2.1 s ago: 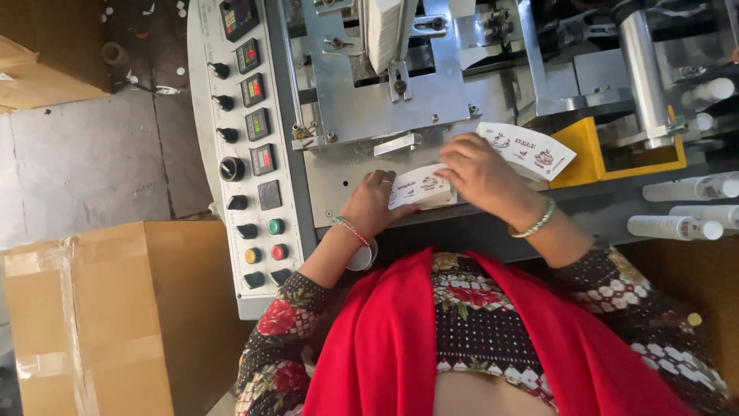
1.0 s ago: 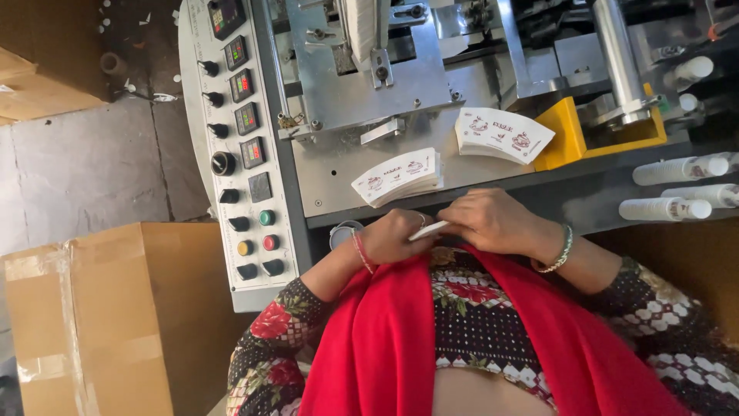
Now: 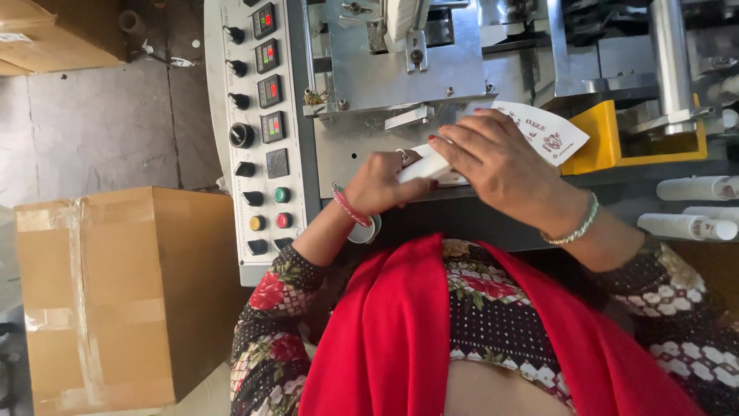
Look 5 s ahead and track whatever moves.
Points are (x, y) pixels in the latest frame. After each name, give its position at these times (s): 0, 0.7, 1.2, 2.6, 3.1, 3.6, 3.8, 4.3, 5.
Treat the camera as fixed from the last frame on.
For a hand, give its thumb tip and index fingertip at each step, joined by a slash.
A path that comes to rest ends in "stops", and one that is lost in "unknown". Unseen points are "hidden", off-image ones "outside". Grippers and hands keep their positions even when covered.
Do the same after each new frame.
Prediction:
thick stack of printed cup blanks: (426, 167) (431, 168) (420, 164) (382, 131) (398, 64) outside outside hidden hidden
left hand: (427, 186)/(425, 171) (422, 191)/(420, 149) (418, 182)/(411, 142) (404, 87)/(377, 30) (306, 73)/(314, 45) (350, 105)/(348, 104) (349, 93)/(346, 98) outside (348, 13)/(353, 14)
right hand: (458, 163)/(434, 137) (439, 192)/(439, 152) (430, 184)/(425, 128) (392, 151)/(384, 137) (442, 103)/(452, 61) outside outside (553, 127)/(549, 106) outside

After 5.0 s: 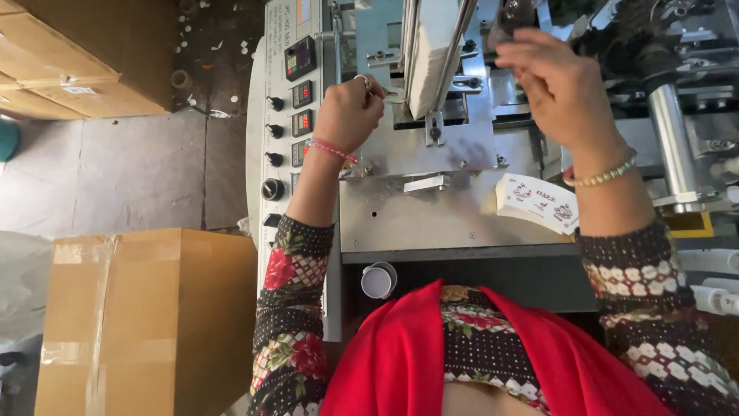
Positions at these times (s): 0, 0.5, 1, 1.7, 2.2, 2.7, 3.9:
thin bunch of printed cup blanks: hidden (530, 195) (500, 238) (470, 286) (460, 283) (472, 259) (448, 238)
left hand: (378, 97)/(382, 97) (412, 124)/(407, 124) (481, 253)/(487, 252) (474, 304)/(474, 276) (456, 292)/(452, 276) (460, 258)/(458, 246) (466, 298)/(464, 294)
right hand: (512, 74)/(502, 66) (528, 219)/(535, 200) (509, 260)/(521, 247) (495, 294)/(487, 284) (456, 265)/(476, 273) (478, 250)/(482, 238) (488, 293)/(486, 283)

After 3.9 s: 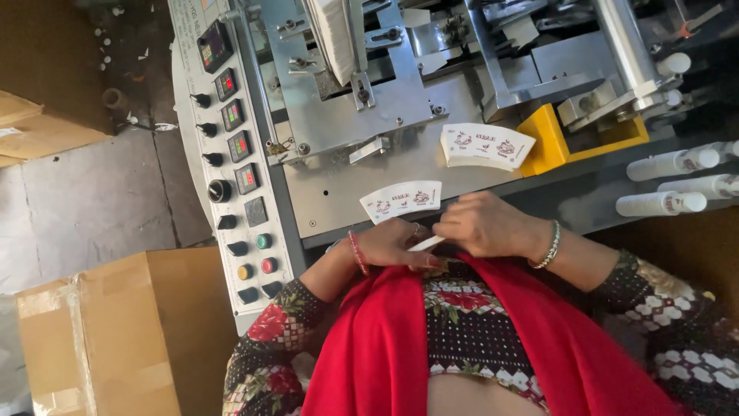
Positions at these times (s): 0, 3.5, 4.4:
thin bunch of printed cup blanks: (427, 244) (392, 194) (392, 194)
tall stack of paper cups: hidden outside (724, 56)
left hand: (431, 254)/(431, 252) (625, 197)/(619, 191) (604, 224)/(596, 218)
right hand: (451, 244)/(447, 236) outside (690, 70)/(702, 34)

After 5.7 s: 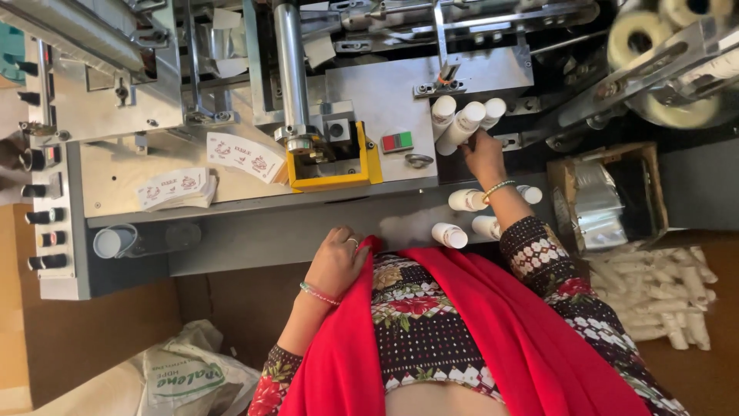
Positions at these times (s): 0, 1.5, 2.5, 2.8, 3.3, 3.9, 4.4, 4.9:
thin bunch of printed cup blanks: hidden hidden hidden hidden (237, 151) (191, 253) (208, 239) (147, 190)
left hand: (365, 248)/(363, 239) (379, 251)/(367, 251) (333, 243)/(327, 241) (265, 240)/(270, 235) (197, 225)/(211, 230) (197, 260)/(209, 254) (212, 251)/(215, 233) (156, 196)/(174, 198)
right hand: (460, 146)/(469, 135) (655, 150)/(655, 116) (439, 190)/(445, 170) (280, 205)/(276, 190) (252, 172)/(255, 156) (207, 254)/(198, 243) (224, 250)/(206, 231) (162, 178)/(140, 159)

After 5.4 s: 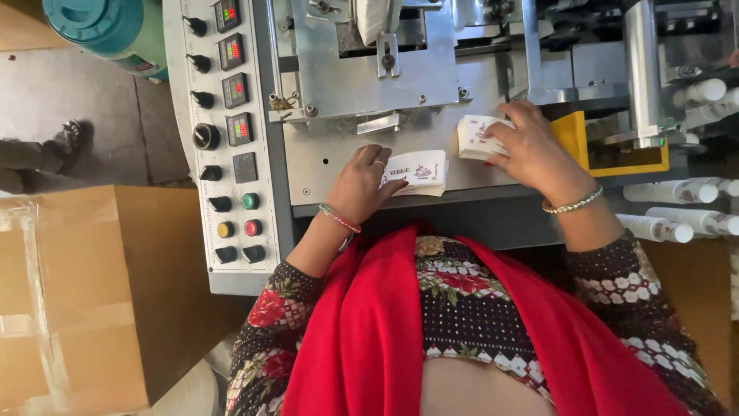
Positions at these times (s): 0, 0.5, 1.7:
thin bunch of printed cup blanks: (487, 133) (461, 192) (426, 218)
left hand: (405, 186)/(386, 153) (442, 211)/(450, 203) (418, 229)/(420, 213)
right hand: (489, 160)/(490, 135) (469, 217)/(476, 202) (446, 224)/(433, 206)

